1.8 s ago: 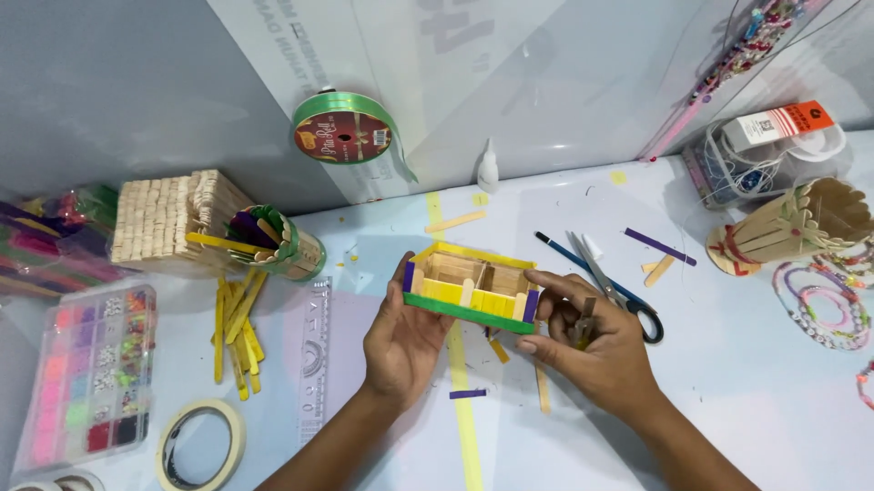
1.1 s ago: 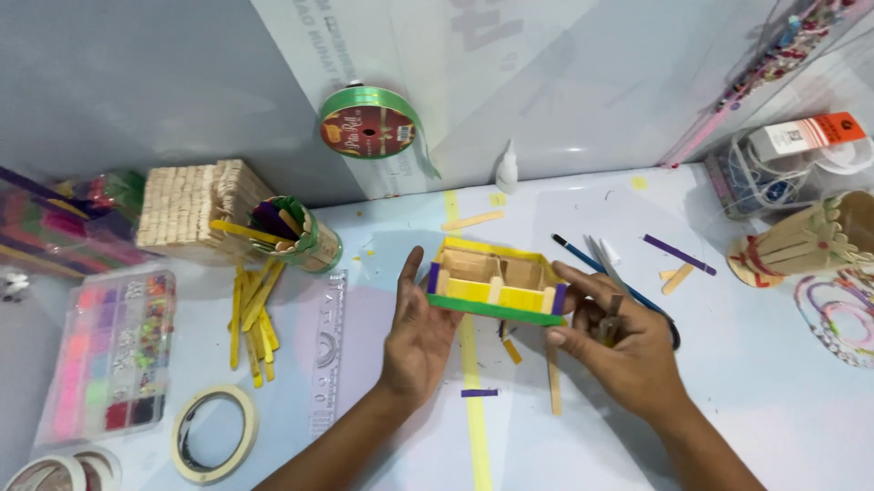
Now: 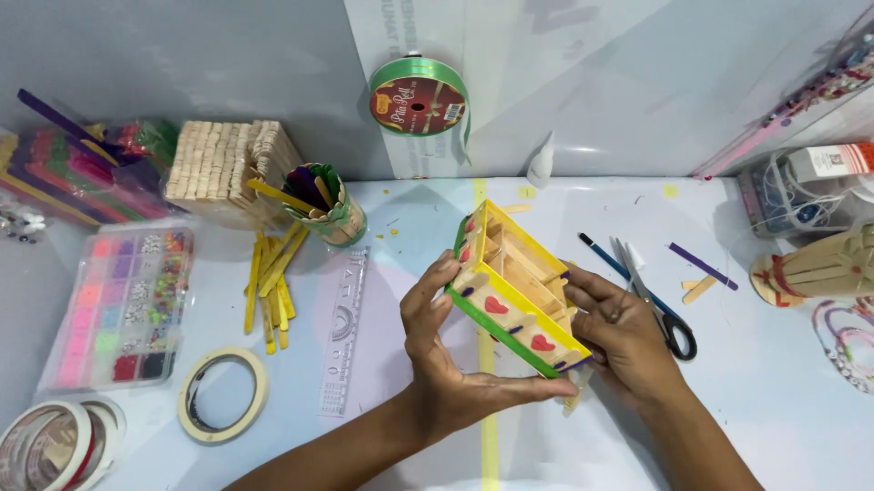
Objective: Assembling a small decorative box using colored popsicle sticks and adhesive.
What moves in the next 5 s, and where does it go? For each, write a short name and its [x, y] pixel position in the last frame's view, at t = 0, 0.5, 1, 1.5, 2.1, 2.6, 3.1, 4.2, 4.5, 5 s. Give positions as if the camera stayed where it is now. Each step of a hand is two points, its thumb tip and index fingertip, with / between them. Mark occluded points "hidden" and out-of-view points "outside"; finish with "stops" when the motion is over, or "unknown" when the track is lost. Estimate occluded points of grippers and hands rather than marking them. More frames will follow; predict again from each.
decorated popsicle stick box: [516, 291] [512, 286] [512, 286] [495, 273] [485, 249] [488, 248] [482, 249] [486, 250] [483, 254] [518, 277]
yellow and clear utility knife: [597, 345] [585, 349] [581, 350] [585, 347] [607, 353] [615, 353] [612, 356] [607, 347] [616, 344] [609, 349]
left hand: [571, 393]/[443, 301] [564, 370]/[437, 275] [564, 369]/[437, 277] [546, 333]/[422, 244] [471, 272]/[400, 209] [452, 264]/[405, 209] [440, 256]/[411, 212] [475, 275]/[403, 206] [514, 313]/[422, 208] [538, 337]/[484, 231]
right hand: [565, 319]/[554, 270] [551, 299]/[535, 266] [549, 305]/[536, 266] [551, 313]/[548, 266] [562, 329]/[568, 262] [565, 334]/[574, 262] [561, 339]/[568, 267] [563, 324]/[557, 275] [569, 318]/[562, 292] [550, 337]/[545, 320]

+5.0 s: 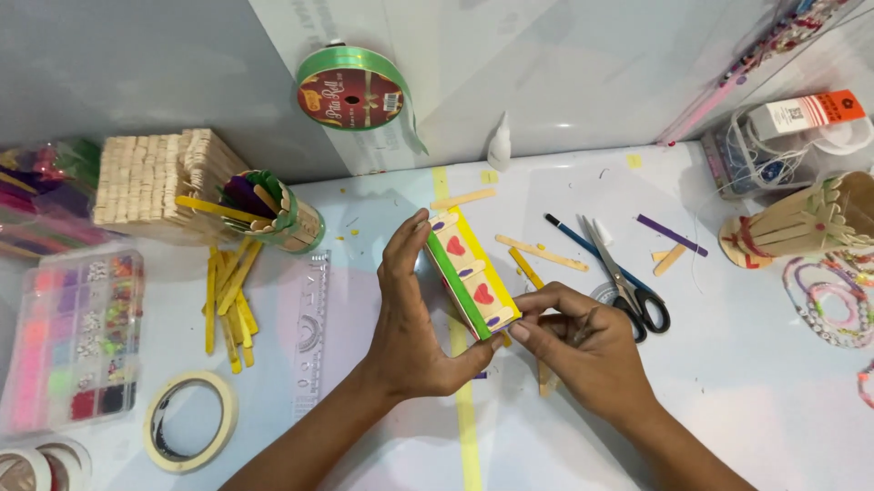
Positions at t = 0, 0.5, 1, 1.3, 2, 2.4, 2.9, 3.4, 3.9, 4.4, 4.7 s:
decorated popsicle stick box: [472, 273] [468, 282] [456, 289] [442, 285] [427, 269] stops
yellow and clear utility knife: [574, 337] [562, 344] [553, 346] [561, 350] [550, 374] [542, 393] [538, 397] stops
left hand: [498, 334]/[426, 230] [506, 342]/[436, 235] [502, 343]/[425, 251] [493, 343]/[403, 259] [479, 317]/[386, 241] [481, 318]/[387, 244] stops
right hand: [513, 331]/[508, 312] [511, 342]/[503, 327] [507, 345]/[496, 334] [517, 339]/[503, 316] [523, 323]/[499, 336] [511, 341]/[492, 357] [508, 343]/[490, 359] [512, 345]/[494, 359] [511, 345]/[491, 352] [508, 344]/[489, 358] [506, 347]/[487, 360]

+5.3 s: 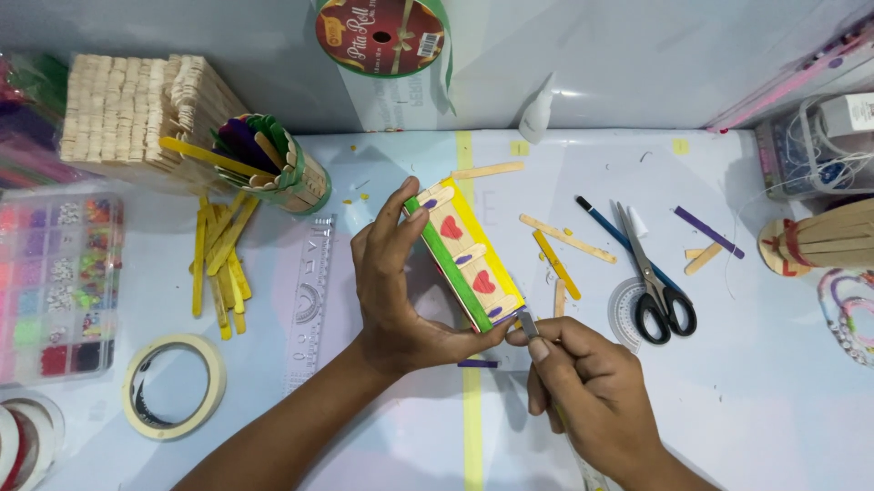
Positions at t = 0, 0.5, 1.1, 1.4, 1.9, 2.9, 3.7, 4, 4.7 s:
yellow and clear utility knife: [561, 408] [553, 409] [550, 411] [549, 412] [547, 414] [544, 415] stops
right hand: [540, 343]/[511, 339] [536, 340]/[514, 352] [531, 343]/[511, 358] [530, 345]/[510, 360] [526, 346]/[505, 363] [522, 350]/[506, 371] [518, 351]/[505, 375] stops

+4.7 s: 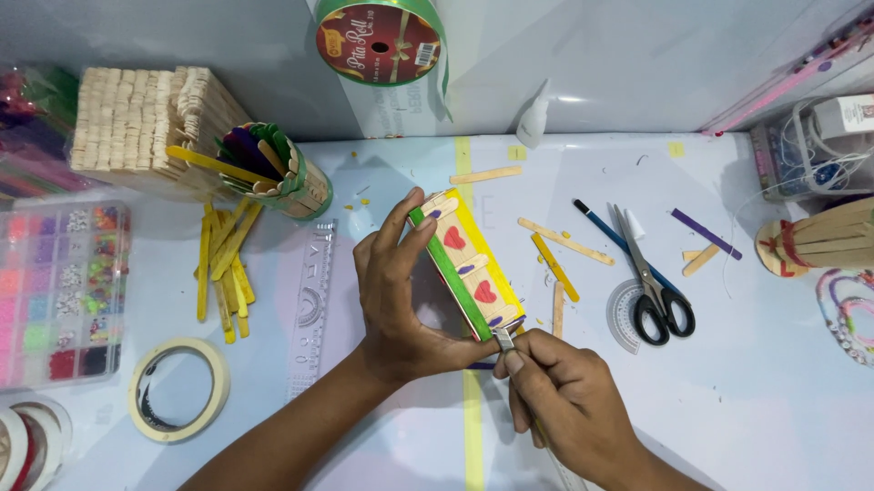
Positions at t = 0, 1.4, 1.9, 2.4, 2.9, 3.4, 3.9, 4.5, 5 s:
decorated popsicle stick box: [467, 263] [472, 260] [473, 257] [468, 252] [459, 247] [464, 250] [453, 237] [466, 259] [475, 263]
yellow and clear utility knife: [541, 420] [548, 417] [548, 416] [564, 408] [576, 368] [590, 374] [590, 374] [573, 394] [576, 404]
left hand: [520, 326]/[429, 233] [520, 323]/[428, 217] [519, 324]/[428, 215] [513, 310]/[420, 210] [508, 304]/[402, 205] [512, 307]/[416, 207] [500, 296]/[400, 181] [510, 318]/[428, 221] [519, 324]/[437, 226]
right hand: [515, 356]/[502, 380] [517, 354]/[501, 375] [520, 354]/[505, 366] [536, 354]/[518, 353] [557, 314]/[529, 305] [566, 319]/[548, 330] [576, 293]/[526, 315] [547, 327]/[532, 348] [542, 334]/[526, 350]

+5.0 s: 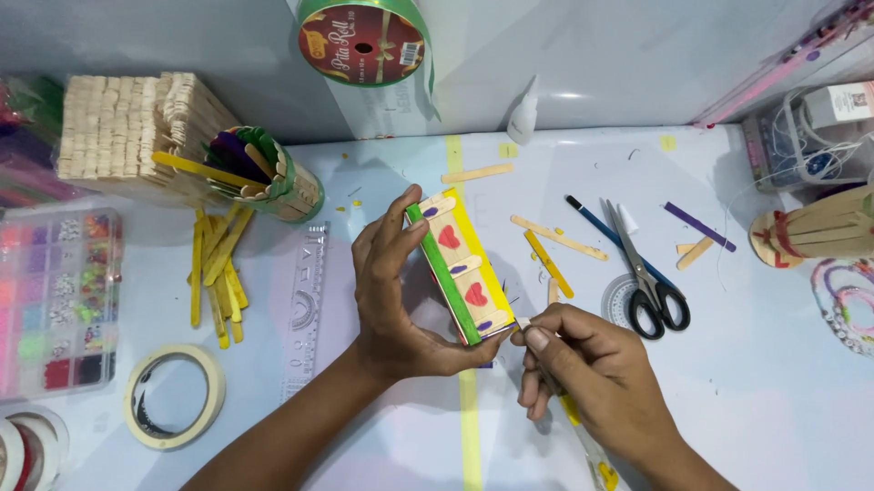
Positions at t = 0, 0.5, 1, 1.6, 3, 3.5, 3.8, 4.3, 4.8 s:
yellow and clear utility knife: [568, 405] [570, 408] [571, 410] [573, 412] [566, 399] [562, 381] [559, 378] stops
right hand: [532, 335]/[517, 351] [532, 335]/[514, 353] [533, 336]/[516, 358] [534, 336]/[513, 355] [541, 328]/[519, 339] [528, 328]/[527, 321] [526, 327]/[521, 319] stops

